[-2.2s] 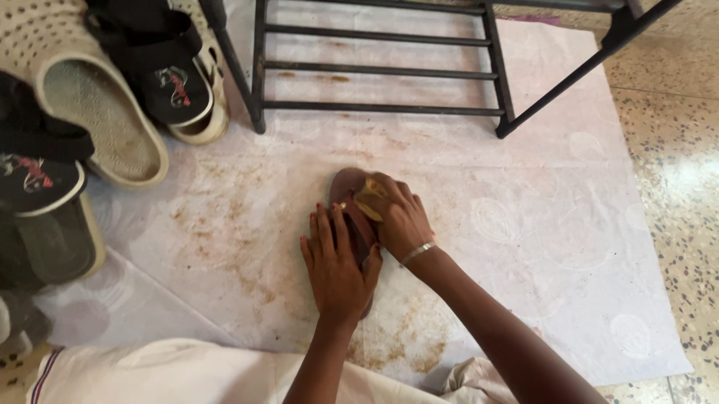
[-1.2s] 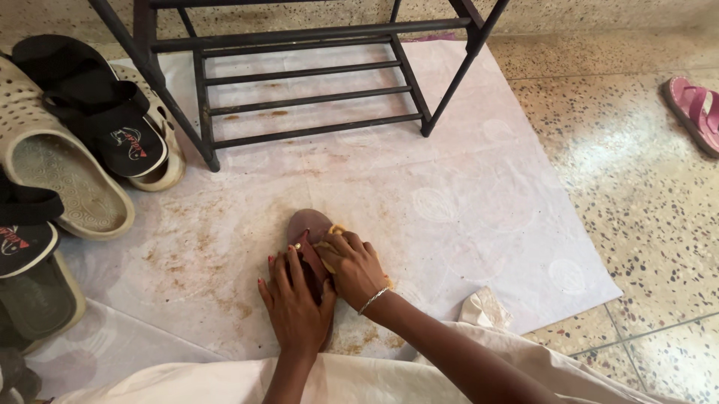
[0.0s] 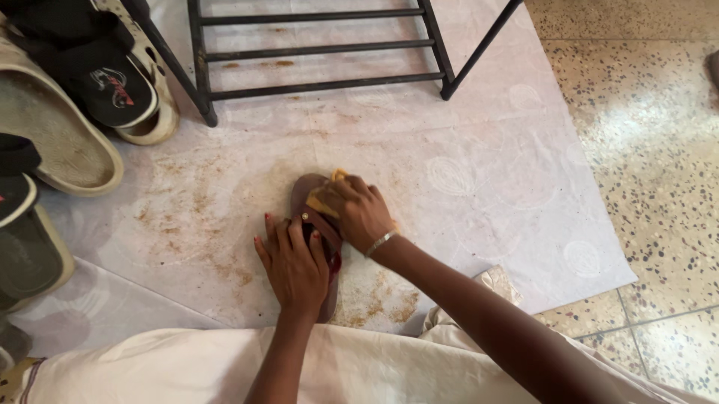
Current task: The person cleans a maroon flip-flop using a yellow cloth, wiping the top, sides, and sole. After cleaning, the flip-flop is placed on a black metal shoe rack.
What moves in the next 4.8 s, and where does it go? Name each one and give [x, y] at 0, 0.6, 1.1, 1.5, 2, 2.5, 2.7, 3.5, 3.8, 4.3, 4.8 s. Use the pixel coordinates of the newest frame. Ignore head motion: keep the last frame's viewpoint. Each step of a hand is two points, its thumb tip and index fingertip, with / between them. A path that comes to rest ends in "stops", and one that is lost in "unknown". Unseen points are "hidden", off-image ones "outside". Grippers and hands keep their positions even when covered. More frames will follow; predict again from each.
yellow cloth: [330, 196] [326, 180] [329, 188] [346, 211] [337, 318] [340, 289] [336, 263] [332, 215] [329, 232] [344, 289] [351, 279]
left hand: [314, 231]/[299, 217] [313, 231]/[294, 207] [313, 231]/[293, 209] [309, 232]/[291, 211] [310, 234]/[292, 210] [312, 236]/[294, 212] [307, 233]/[287, 210] [298, 237]/[280, 210] [298, 235]/[277, 210] [294, 240]/[283, 209] [288, 238]/[279, 210]
right hand: [335, 207]/[315, 192] [316, 198]/[312, 173] [315, 208]/[313, 183] [341, 223]/[341, 196] [336, 347]/[330, 320] [339, 313]/[338, 282] [341, 278]/[335, 248] [334, 234]/[322, 209] [331, 244]/[322, 220] [339, 307]/[315, 287] [328, 298]/[312, 277]

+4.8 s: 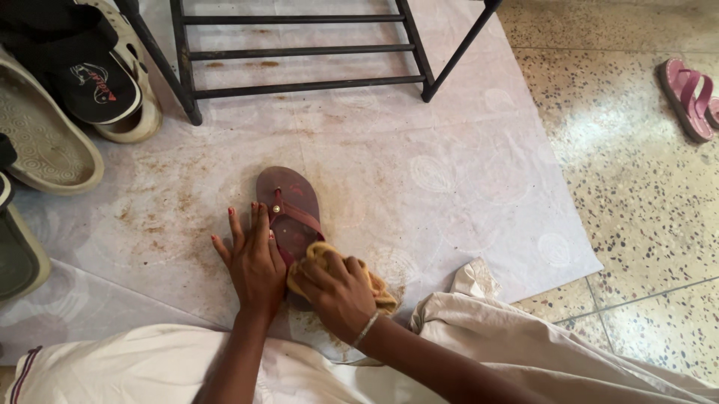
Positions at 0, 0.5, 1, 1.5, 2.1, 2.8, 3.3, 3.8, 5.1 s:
maroon flip-flop: [292, 237] [292, 237] [295, 238] [296, 239] [296, 245] [306, 250] [308, 248] [309, 236] [296, 248]
yellow cloth: [335, 273] [332, 275] [331, 271] [326, 274] [292, 208] [309, 204] [342, 241] [331, 180] [339, 246]
left hand: [270, 233]/[261, 204] [271, 234]/[263, 204] [272, 234]/[266, 205] [272, 235]/[266, 207] [275, 245]/[268, 207] [281, 240]/[278, 204] [282, 231]/[273, 200] [331, 250]/[289, 206] [308, 241]/[308, 204]
right hand: [311, 291]/[295, 271] [310, 291]/[294, 272] [308, 291]/[294, 269] [301, 292]/[292, 268] [296, 220]/[282, 197] [318, 213]/[304, 190] [344, 253]/[338, 226] [329, 187]/[323, 174] [339, 258]/[323, 243]

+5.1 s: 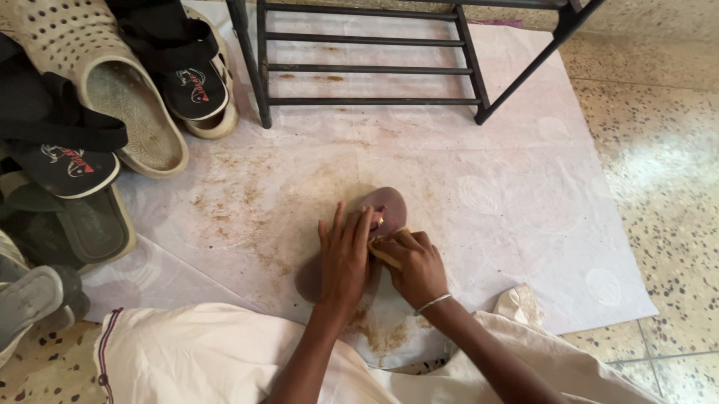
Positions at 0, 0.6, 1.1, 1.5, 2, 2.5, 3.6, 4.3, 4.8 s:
yellow cloth: [390, 249] [401, 213] [367, 214] [409, 207] [392, 207] [388, 203] [374, 212] [397, 215] [402, 222]
left hand: [362, 240]/[367, 206] [386, 243]/[376, 223] [373, 246]/[370, 238] [387, 249]/[366, 219] [387, 252]/[365, 220] [385, 251]/[364, 219] [388, 255]/[342, 221] [386, 257]/[346, 218] [387, 257]/[348, 217]
right hand: [388, 260]/[376, 244] [394, 221]/[384, 205] [373, 223]/[354, 214] [412, 222]/[400, 206] [394, 222]/[381, 214] [383, 220]/[375, 209] [369, 224]/[362, 209] [394, 224]/[386, 206] [401, 230]/[392, 210]

